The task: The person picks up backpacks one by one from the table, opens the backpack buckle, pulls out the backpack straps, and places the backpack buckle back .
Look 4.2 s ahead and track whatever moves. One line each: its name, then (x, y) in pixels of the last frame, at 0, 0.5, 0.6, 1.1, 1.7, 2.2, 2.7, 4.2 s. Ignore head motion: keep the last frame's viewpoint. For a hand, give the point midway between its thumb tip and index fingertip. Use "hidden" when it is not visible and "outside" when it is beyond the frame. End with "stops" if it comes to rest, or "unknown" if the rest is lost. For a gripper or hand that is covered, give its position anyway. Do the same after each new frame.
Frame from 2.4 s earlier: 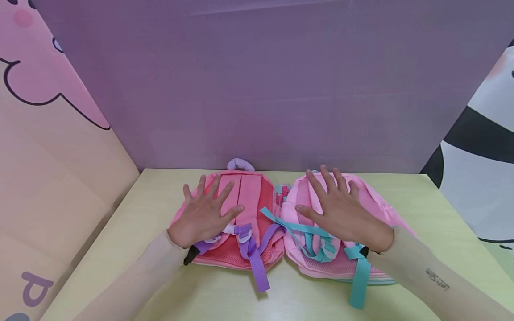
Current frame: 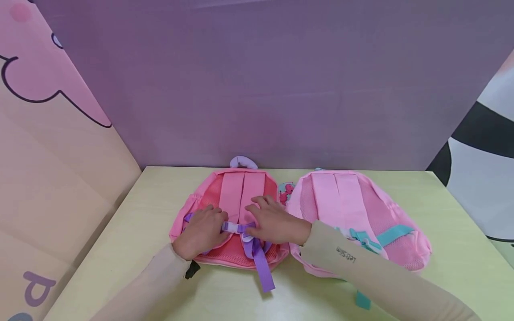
left hand: (239, 228) (239, 227) (239, 227) (240, 219) (241, 211) (242, 207) (243, 202) (243, 201)
right hand: (257, 218) (254, 220) (253, 219) (248, 217) (246, 209) (248, 206) (247, 203) (246, 202)

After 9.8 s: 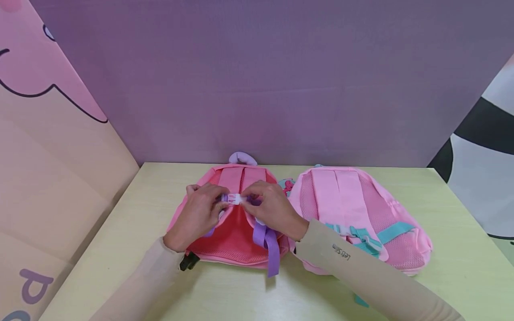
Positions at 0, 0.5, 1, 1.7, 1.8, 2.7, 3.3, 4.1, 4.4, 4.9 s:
left hand: (242, 201) (242, 202) (239, 203) (232, 204) (231, 203) (232, 202) (237, 200) (233, 207) (232, 210) (234, 211)
right hand: (251, 200) (252, 200) (253, 202) (249, 216) (249, 219) (248, 212) (239, 200) (241, 203) (243, 205) (242, 208)

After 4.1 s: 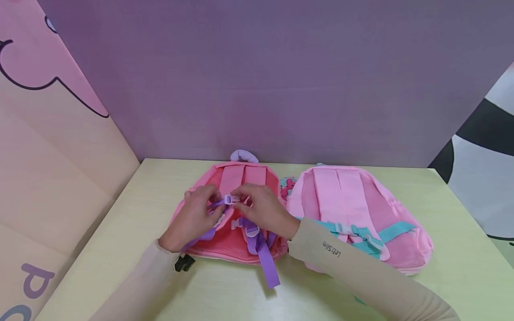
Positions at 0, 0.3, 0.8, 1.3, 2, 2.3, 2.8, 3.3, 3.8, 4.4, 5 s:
left hand: (235, 205) (234, 208) (236, 209) (239, 213) (240, 213) (239, 214) (242, 211) (242, 209) (240, 212) (241, 211) (244, 209)
right hand: (243, 201) (244, 203) (244, 206) stops

